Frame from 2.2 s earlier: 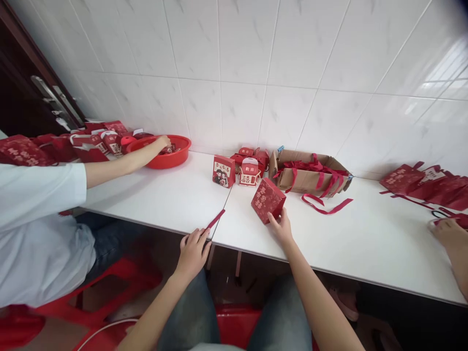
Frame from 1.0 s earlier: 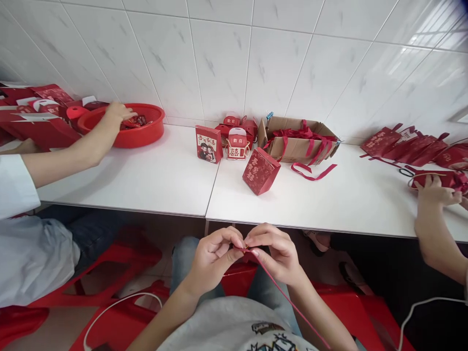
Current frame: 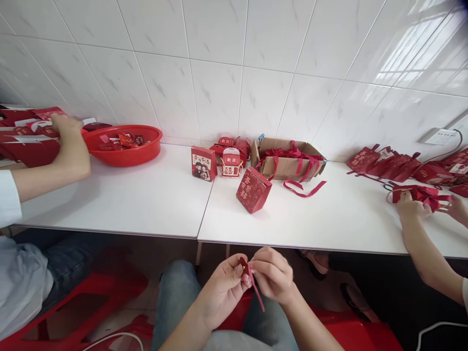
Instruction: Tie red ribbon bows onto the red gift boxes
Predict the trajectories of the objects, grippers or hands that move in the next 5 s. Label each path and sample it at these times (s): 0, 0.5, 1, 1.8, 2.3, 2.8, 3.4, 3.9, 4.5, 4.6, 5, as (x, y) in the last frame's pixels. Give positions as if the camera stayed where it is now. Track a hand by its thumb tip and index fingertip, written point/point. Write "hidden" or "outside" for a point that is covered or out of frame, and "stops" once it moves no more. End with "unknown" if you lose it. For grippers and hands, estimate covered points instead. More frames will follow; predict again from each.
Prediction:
red floral gift box with gold characters: (253, 190) (253, 190) (253, 190) (253, 190) (253, 190) (253, 177) (255, 165) (253, 163) (252, 161) (251, 160) (250, 155)
dark red ribbon strap with gold stud: (253, 281) (274, 271) (253, 243) hidden hidden (260, 185) (275, 164) (275, 164) (272, 151) (272, 149) (270, 140)
left hand: (247, 267)/(246, 265) (246, 257)/(244, 256) (237, 236)/(238, 236) unknown
right hand: (255, 269)/(248, 269) (251, 263)/(248, 265) (286, 203)/(277, 198) unknown

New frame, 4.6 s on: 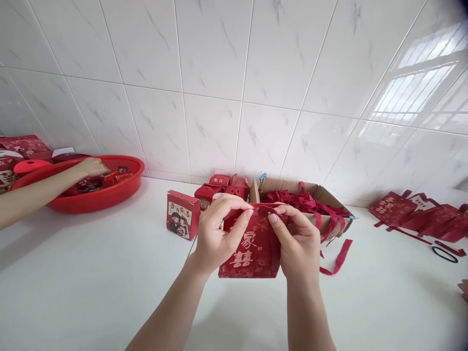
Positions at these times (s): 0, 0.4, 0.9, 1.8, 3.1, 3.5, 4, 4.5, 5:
red floral gift box with gold characters: (250, 244) (248, 232) (175, 286) (223, 312) (249, 305) (258, 265) (259, 255) (263, 252) (264, 248)
dark red ribbon strap with gold stud: (291, 234) (286, 215) (287, 274) (274, 289) (277, 247) (260, 211) (230, 196) (254, 202) (253, 202)
left hand: (249, 213)/(249, 203) (231, 198)/(230, 200) (230, 192)/(234, 225) (262, 255)/(270, 250) (268, 241)/(281, 231) (253, 212)/(253, 199) (234, 205)/(215, 182) (248, 221)/(255, 216) (255, 220)/(257, 217)
right hand: (271, 215)/(271, 215) (289, 219)/(288, 220) (291, 256)/(293, 254) (275, 279)/(263, 288) (277, 251)/(281, 253) (307, 225)/(261, 229) (270, 224)/(263, 229) (274, 219)/(266, 220) (269, 223)/(263, 217)

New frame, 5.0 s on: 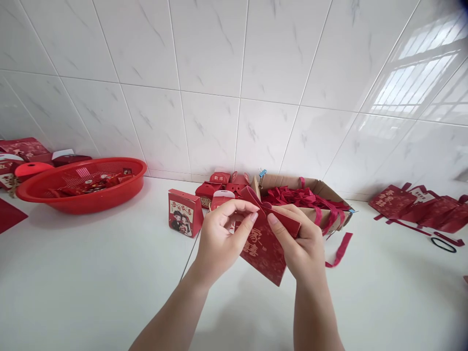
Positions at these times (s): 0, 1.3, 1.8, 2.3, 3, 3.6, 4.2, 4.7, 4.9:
red floral gift box with gold characters: (266, 242) (265, 247) (262, 244) (259, 251) (256, 247) (257, 250) (254, 249) (250, 249) (250, 250)
dark red ribbon strap with gold stud: (254, 198) (260, 208) (247, 205) (245, 208) (242, 210) (243, 213) (248, 223) (245, 225) (241, 224)
left hand: (257, 216)/(258, 212) (255, 216)/(257, 210) (252, 218)/(242, 189) (254, 221)/(248, 195) (254, 222)/(250, 200) (255, 222)/(251, 202) (264, 238)/(260, 212) (268, 235)/(256, 210) (263, 233)/(251, 212)
right hand: (270, 217)/(264, 212) (267, 217)/(261, 216) (259, 227)/(259, 221) (259, 227)/(259, 225) (259, 231)/(257, 225) (260, 230)/(258, 228) (262, 242)/(261, 232) (262, 254)/(261, 244) (258, 252)/(257, 245)

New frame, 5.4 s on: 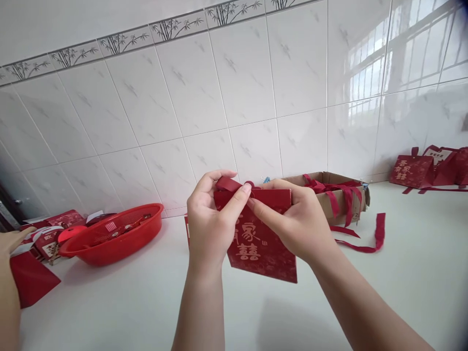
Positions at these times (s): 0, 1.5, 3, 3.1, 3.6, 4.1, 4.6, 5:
red floral gift box with gold characters: (260, 237) (422, 217) stops
left hand: (249, 184)/(236, 177) (253, 278)/(251, 270) (222, 251)/(203, 245) (221, 251)/(203, 244) (223, 249)/(203, 243) (223, 250)/(204, 243) stops
right hand: (250, 203)/(250, 203) (399, 265)/(409, 266) (315, 218)/(317, 215) (319, 223)/(320, 225) (322, 226)/(323, 226) (308, 239)/(308, 220) (326, 241)/(319, 212) (329, 245)/(313, 228)

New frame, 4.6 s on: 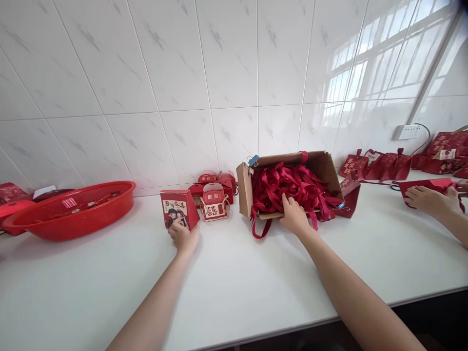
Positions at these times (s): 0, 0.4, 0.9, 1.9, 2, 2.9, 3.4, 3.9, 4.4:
cardboard box of red ribbons: (290, 185) (289, 187) (289, 185) (279, 186) stops
red ribbon strip: hidden hidden hidden (254, 224) (251, 224) (248, 231) (246, 236) (245, 233) (231, 230)
left hand: (198, 225)/(181, 219) (198, 225)/(183, 219) (199, 226)/(183, 219) (203, 225)/(191, 213) (218, 226)/(208, 212) (228, 233)/(230, 226) (239, 235)/(237, 235) (238, 234)/(236, 234) (227, 227)/(225, 225)
right hand: (283, 217)/(281, 195) (285, 219)/(275, 207) (285, 215)/(282, 194) (257, 223)/(257, 225) (252, 225)/(252, 229) unknown

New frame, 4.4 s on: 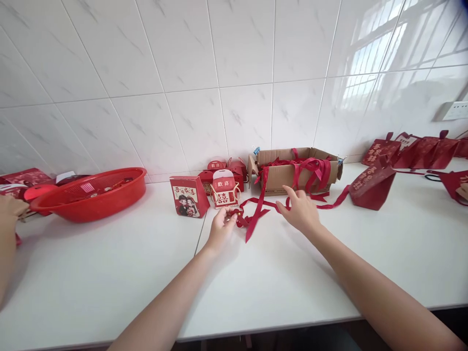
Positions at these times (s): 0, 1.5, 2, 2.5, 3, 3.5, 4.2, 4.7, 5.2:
red ribbon strip: (242, 217) (251, 221) (252, 221) (249, 223) (248, 222) (246, 226) (248, 228) (247, 229) (244, 231)
left hand: (238, 214)/(236, 213) (248, 219)/(247, 220) (249, 221)/(249, 217) (244, 217)/(241, 212) (249, 220)/(250, 221) (248, 221)/(249, 223) (249, 221)/(250, 223) (249, 220)/(250, 223) (232, 222)/(234, 216)
right hand: (279, 200)/(286, 185) (251, 221)/(252, 221) (255, 219)/(253, 216) (256, 218)/(251, 219) (254, 220)/(250, 220) (250, 223)/(250, 226) (253, 224)/(250, 229) (251, 223)/(248, 223) (253, 223)/(253, 224)

